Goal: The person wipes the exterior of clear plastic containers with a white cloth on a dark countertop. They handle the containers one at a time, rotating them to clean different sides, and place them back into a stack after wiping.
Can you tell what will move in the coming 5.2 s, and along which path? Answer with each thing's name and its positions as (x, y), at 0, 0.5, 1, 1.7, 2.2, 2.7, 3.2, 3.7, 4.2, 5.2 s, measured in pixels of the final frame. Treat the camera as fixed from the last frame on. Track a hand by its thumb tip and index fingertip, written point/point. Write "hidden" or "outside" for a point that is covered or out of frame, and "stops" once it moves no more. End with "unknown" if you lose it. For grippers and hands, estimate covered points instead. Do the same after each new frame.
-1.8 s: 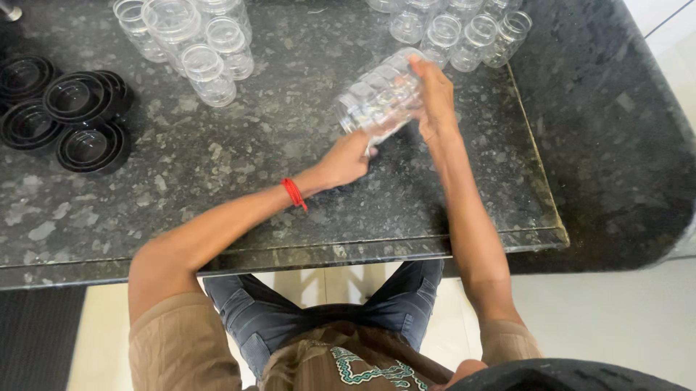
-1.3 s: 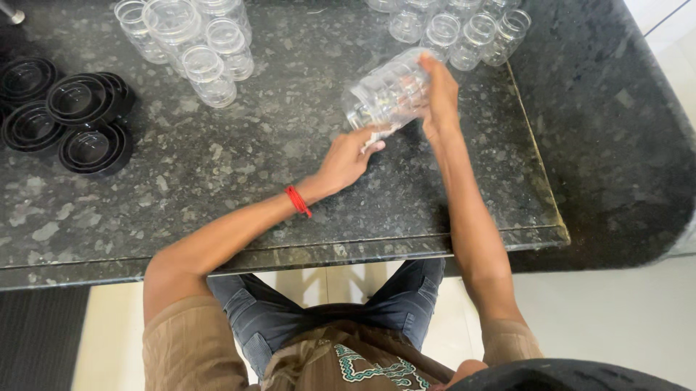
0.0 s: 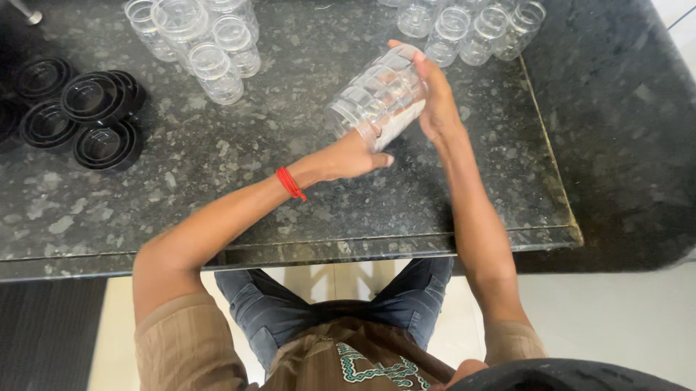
large clear textured plastic jar: (381, 96) (379, 95) (379, 93) (387, 81) (383, 81) (357, 103) (360, 100) (356, 101) (351, 107) (392, 77)
white cloth: (398, 123) (404, 115) (397, 114) (378, 120) (335, 107) (371, 86) (365, 95) (364, 115) (361, 97) (359, 121)
left hand: (381, 163)/(394, 120) (380, 180)/(394, 132) (374, 176)/(393, 126) (362, 133)/(380, 108) (345, 139)/(367, 112) (352, 148)/(377, 116) (353, 154)/(389, 110) (357, 170)/(384, 120) (341, 145)/(372, 120) (355, 138)/(371, 115)
right hand: (417, 60)/(392, 46) (421, 59)/(389, 43) (426, 56)/(393, 39) (430, 49)/(412, 48) (423, 53)/(407, 47) (395, 71)/(381, 50) (401, 65)/(382, 48) (399, 64)/(370, 45) (383, 68)/(366, 48) (444, 36)/(417, 29)

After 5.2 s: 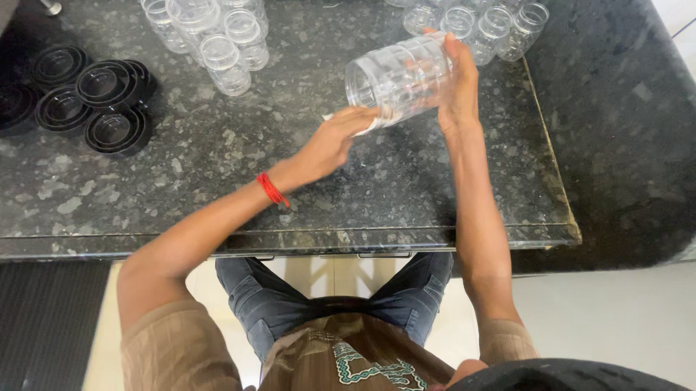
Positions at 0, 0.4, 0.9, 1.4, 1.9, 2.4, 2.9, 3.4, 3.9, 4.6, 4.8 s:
large clear textured plastic jar: (400, 78) (391, 90) (367, 108) (366, 103) (369, 100) (373, 101) (385, 84) (385, 86) (370, 93) (384, 82) (387, 81)
white cloth: (367, 121) (377, 129) (382, 127) (378, 105) (371, 92) (400, 118) (368, 121) (338, 120) (335, 109) (365, 116) (365, 114)
left hand: (361, 137)/(378, 114) (372, 158)/(384, 134) (372, 175)/(387, 127) (351, 173)/(380, 134) (350, 136)/(387, 112) (369, 183)/(387, 130) (365, 142)/(380, 115) (353, 133)/(365, 110) (345, 150)/(373, 116) (367, 132)/(371, 111) (366, 129)/(367, 108)
right hand: (451, 39)/(426, 33) (439, 44)/(413, 37) (403, 67)/(381, 49) (409, 65)/(382, 48) (410, 62)/(387, 47) (410, 66)/(382, 50) (436, 48)/(408, 39) (434, 49)/(408, 43) (412, 59)/(391, 46) (439, 46)/(409, 51) (443, 46)/(414, 44)

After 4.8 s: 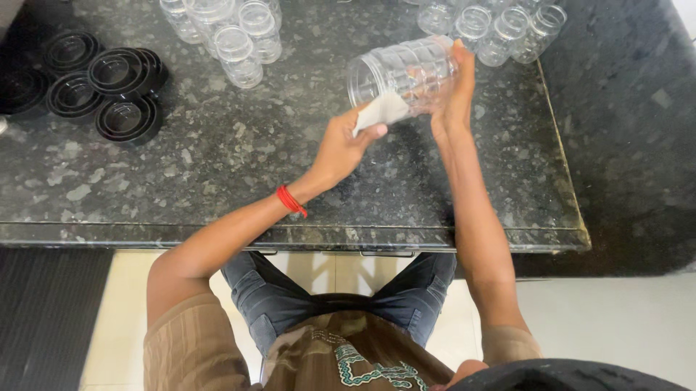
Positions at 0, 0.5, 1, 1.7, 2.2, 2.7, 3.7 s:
large clear textured plastic jar: (402, 78) (394, 79) (391, 89) (368, 116) (371, 105) (362, 108) (361, 117)
white cloth: (380, 111) (377, 113) (339, 130) (381, 109) (379, 105) (363, 113) (374, 110)
left hand: (380, 127)/(381, 105) (380, 128)/(383, 114) (355, 159)/(382, 126) (368, 193)/(388, 148) (359, 160)/(398, 116) (347, 175)/(361, 156) (348, 179)/(367, 140)
right hand: (463, 44)/(432, 41) (454, 49)/(424, 40) (440, 52)/(414, 37) (408, 72)/(382, 55) (416, 72)/(390, 50) (411, 80)/(387, 52) (394, 80)/(376, 61)

